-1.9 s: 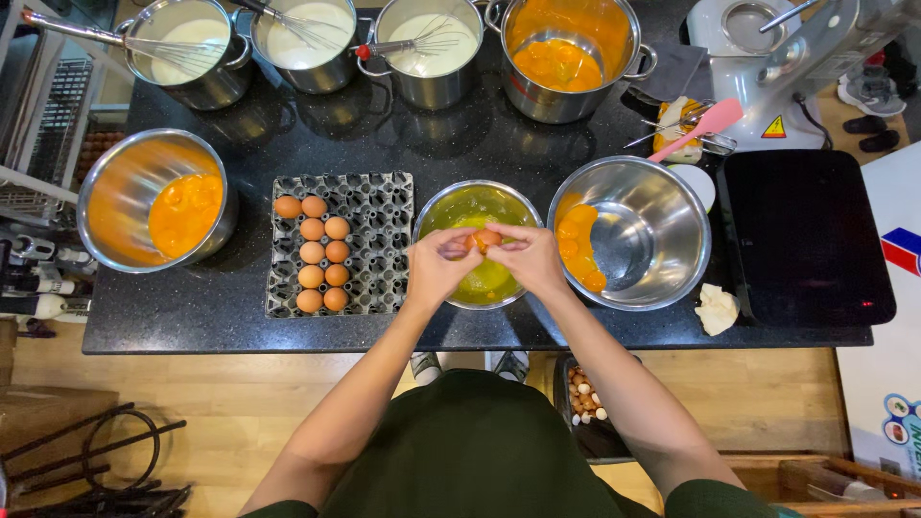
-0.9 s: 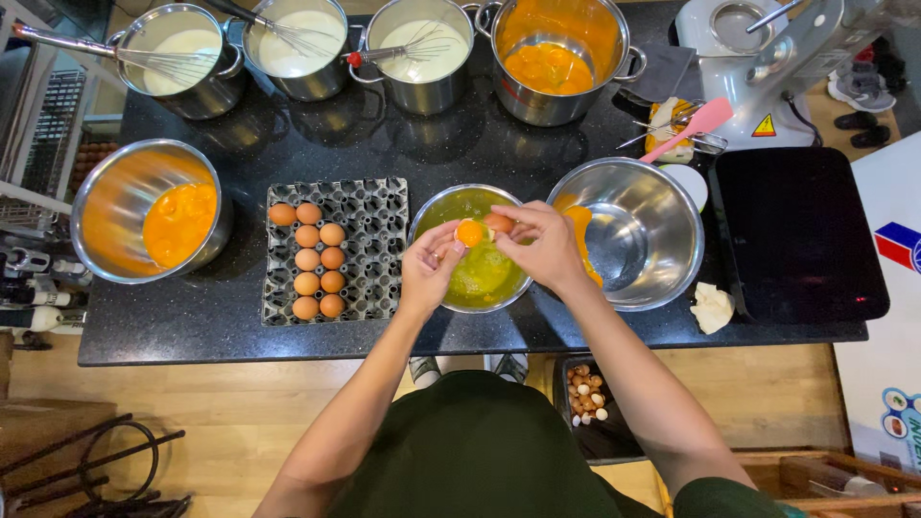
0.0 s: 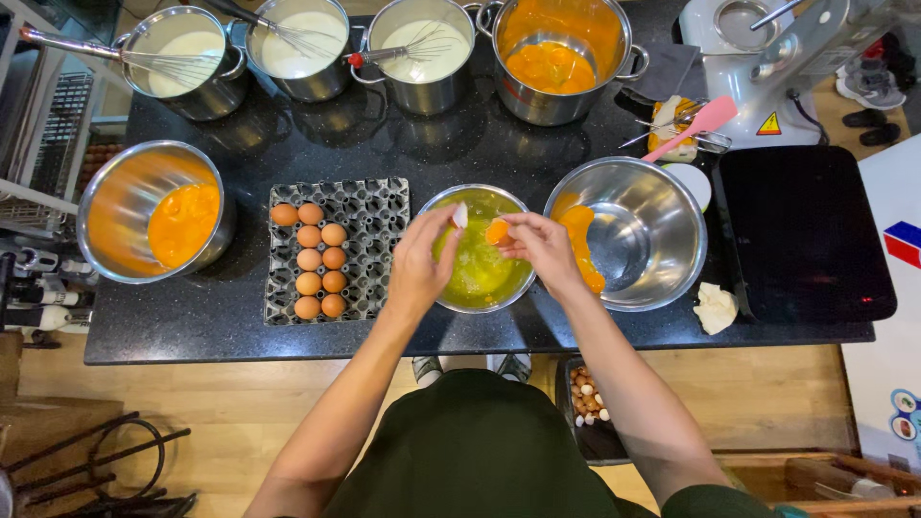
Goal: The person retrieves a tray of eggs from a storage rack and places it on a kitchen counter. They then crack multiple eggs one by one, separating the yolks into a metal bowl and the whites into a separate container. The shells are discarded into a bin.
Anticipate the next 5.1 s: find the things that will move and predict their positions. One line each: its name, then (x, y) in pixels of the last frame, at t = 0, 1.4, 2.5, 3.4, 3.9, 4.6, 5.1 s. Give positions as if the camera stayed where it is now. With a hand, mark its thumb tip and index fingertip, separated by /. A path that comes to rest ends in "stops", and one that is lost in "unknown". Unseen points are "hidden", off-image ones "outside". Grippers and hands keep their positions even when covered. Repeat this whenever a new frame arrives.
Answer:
cracked brown egg (shell halves): (482, 224) (481, 225) (470, 244) (433, 255) (462, 237) (483, 225) (469, 233)
left hand: (456, 230)/(452, 203) (465, 240)/(459, 212) (445, 247)/(440, 225) (419, 249)/(412, 229) (446, 254)/(439, 234) (454, 248)/(449, 225) (455, 248)/(447, 224)
right hand: (514, 229)/(501, 219) (505, 224)/(495, 215) (492, 238)/(486, 237) (444, 255)/(447, 262) (480, 224)/(480, 225) (499, 217)/(513, 207) (487, 224)/(484, 222)

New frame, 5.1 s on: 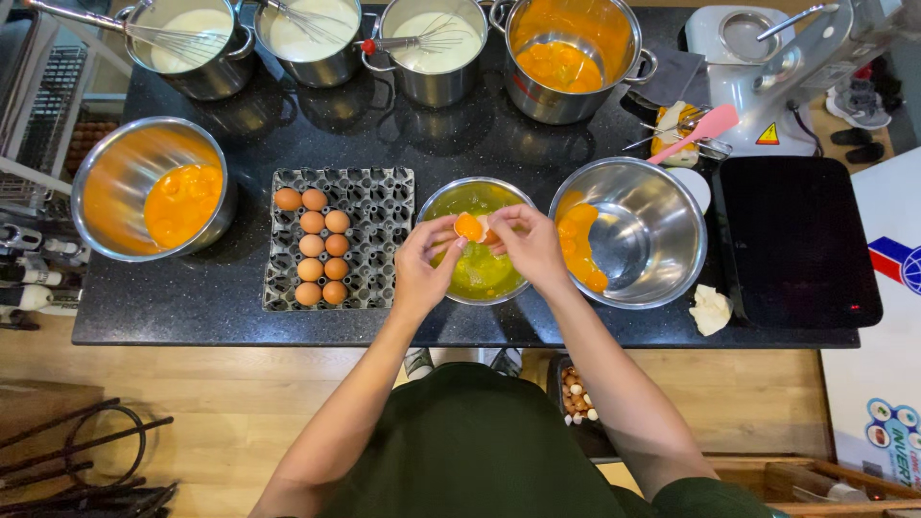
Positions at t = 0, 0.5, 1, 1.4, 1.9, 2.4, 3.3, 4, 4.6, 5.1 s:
cracked brown egg (shell halves): (476, 227) (478, 230) (484, 235) (494, 234) (497, 232) (486, 229) (672, 371) hidden hidden hidden
brown egg: (337, 222) (337, 222) (337, 222) (337, 222) (337, 222) (337, 222) (337, 222) (403, 216) (528, 247) (491, 235)
left hand: (462, 242)/(455, 218) (462, 244)/(456, 221) (458, 249)/(454, 229) (463, 253)/(457, 233) (473, 254)/(468, 234) (484, 241)/(476, 219) (414, 207)/(398, 194) (410, 225)/(382, 206) (494, 246)/(484, 231) (485, 249)/(481, 224)
right hand: (494, 220)/(491, 218) (499, 218)/(496, 218) (517, 223)/(510, 217) (534, 224)/(533, 211) (533, 226)/(534, 208) (579, 224)/(587, 215) (695, 366)/(701, 364) (509, 265)/(511, 239) (523, 267)/(521, 234) (495, 249)/(497, 224)

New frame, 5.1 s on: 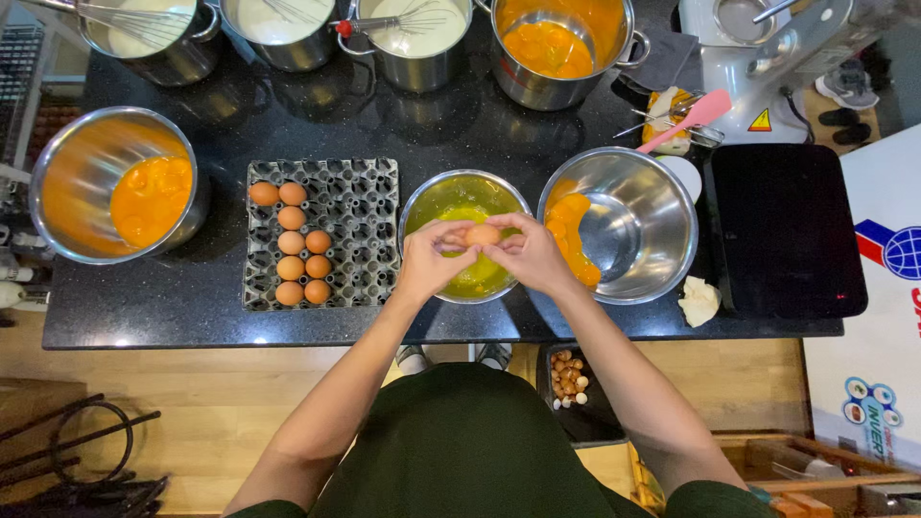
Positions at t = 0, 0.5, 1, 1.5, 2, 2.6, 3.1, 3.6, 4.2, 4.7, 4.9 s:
brown egg: (482, 236) (475, 237) (477, 238) (483, 226) (486, 221) (491, 228) (481, 226) (478, 227) (478, 229) (467, 241) (450, 250)
left hand: (476, 250)/(472, 223) (472, 248)/(463, 229) (468, 248)/(463, 231) (464, 245)/(461, 214) (460, 241)/(456, 209) (453, 227)/(459, 198) (470, 243)/(464, 214) (460, 243)/(456, 213) (457, 243)/(460, 216) (441, 247)/(441, 221) (429, 245)/(427, 217)
right hand: (486, 249)/(488, 222) (475, 254)/(478, 225) (479, 250)/(481, 222) (493, 233)/(492, 206) (508, 222)/(509, 200) (509, 223)/(499, 211) (498, 221)/(497, 205) (505, 216)/(502, 210) (500, 214)/(488, 210) (486, 233)/(481, 225) (468, 254)/(463, 246)

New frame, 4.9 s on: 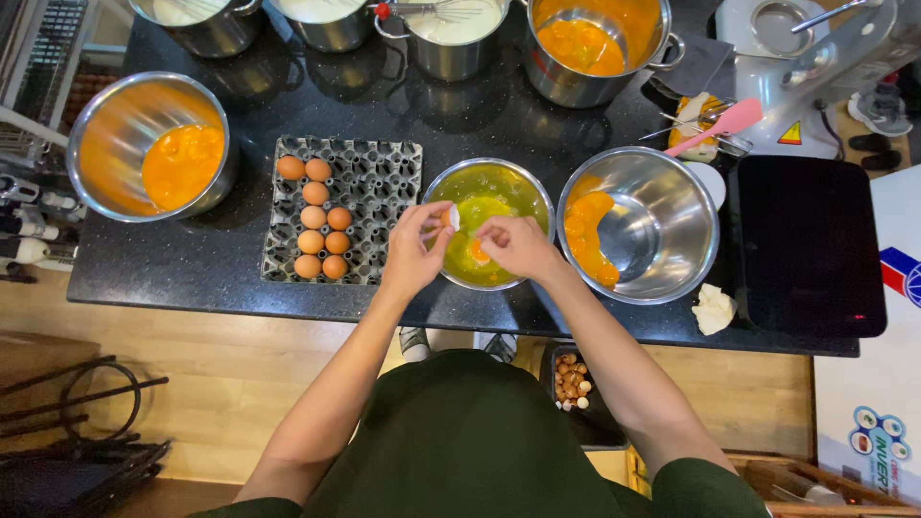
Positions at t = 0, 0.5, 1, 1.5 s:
brown egg: (469, 236) (450, 240) (460, 216) (539, 220)
left hand: (449, 230)/(449, 202) (439, 229)/(436, 203) (456, 228)/(452, 202) (534, 232)/(529, 204)
right hand: (486, 243)/(481, 235) (460, 241)/(454, 241) (601, 208)/(603, 205) (560, 221)/(554, 213)

